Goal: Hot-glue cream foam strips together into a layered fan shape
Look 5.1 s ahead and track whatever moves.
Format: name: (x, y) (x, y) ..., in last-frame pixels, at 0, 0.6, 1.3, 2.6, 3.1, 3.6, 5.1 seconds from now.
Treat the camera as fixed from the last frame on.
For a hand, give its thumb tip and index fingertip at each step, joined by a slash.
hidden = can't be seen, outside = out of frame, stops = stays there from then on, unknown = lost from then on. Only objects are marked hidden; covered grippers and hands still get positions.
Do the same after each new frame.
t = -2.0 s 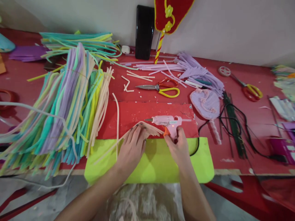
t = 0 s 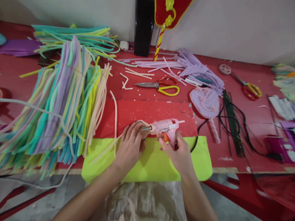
pink hot glue gun: (168, 127) (170, 118) (167, 121) (167, 121) (169, 123) (172, 123) (178, 128)
right hand: (160, 139)/(171, 143) (164, 130)/(174, 133) (165, 130)/(170, 126) (167, 131)/(169, 125) (169, 132)/(171, 128) (171, 134)/(173, 130) (177, 138)/(180, 135)

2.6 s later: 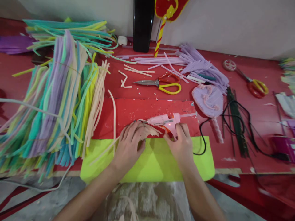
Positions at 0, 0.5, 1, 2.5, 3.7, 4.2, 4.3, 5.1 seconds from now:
pink hot glue gun: (168, 121) (170, 123) (173, 124) (179, 129) (184, 132) (187, 132) (187, 132) (207, 124)
right hand: (168, 131)/(171, 125) (170, 133)/(172, 128) (172, 134)/(174, 131) (178, 139)/(181, 135) (182, 143)/(185, 138) (184, 143)/(187, 139) (184, 144)/(187, 139) (195, 134)/(204, 134)

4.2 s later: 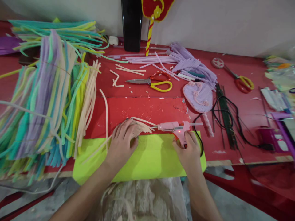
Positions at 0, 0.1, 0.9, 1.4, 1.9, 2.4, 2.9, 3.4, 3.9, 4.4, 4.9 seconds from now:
pink hot glue gun: (177, 128) (178, 128) (196, 119) (187, 111) stops
right hand: (175, 138)/(178, 134) (176, 139)/(179, 134) (186, 129)/(194, 128) (183, 118)/(194, 116) (154, 127)/(150, 123) (153, 130)/(150, 127) (156, 126)/(153, 125) (156, 128)/(151, 126) (157, 129)/(151, 126) (157, 130)/(151, 127) (156, 132)/(151, 127)

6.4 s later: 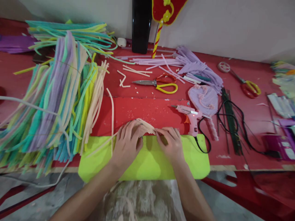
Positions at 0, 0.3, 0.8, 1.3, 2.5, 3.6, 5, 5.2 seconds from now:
fan of layered cream strips: (143, 128) (143, 127) (142, 126) (140, 125) (138, 127) (140, 129) (142, 108) (142, 106)
left hand: (138, 137)/(142, 127) (139, 137)/(143, 126) (139, 138)/(142, 126) (139, 138)/(141, 126) (135, 131)/(135, 119) (140, 122)/(140, 122) (137, 112)/(135, 113) (140, 118)/(136, 114)
right hand: (159, 134)/(156, 130) (157, 133)/(155, 131) (153, 128)/(150, 129) (146, 125)/(139, 119) (144, 126)/(142, 120) (147, 128)/(144, 121) (149, 125)/(149, 114) (155, 121)/(152, 113)

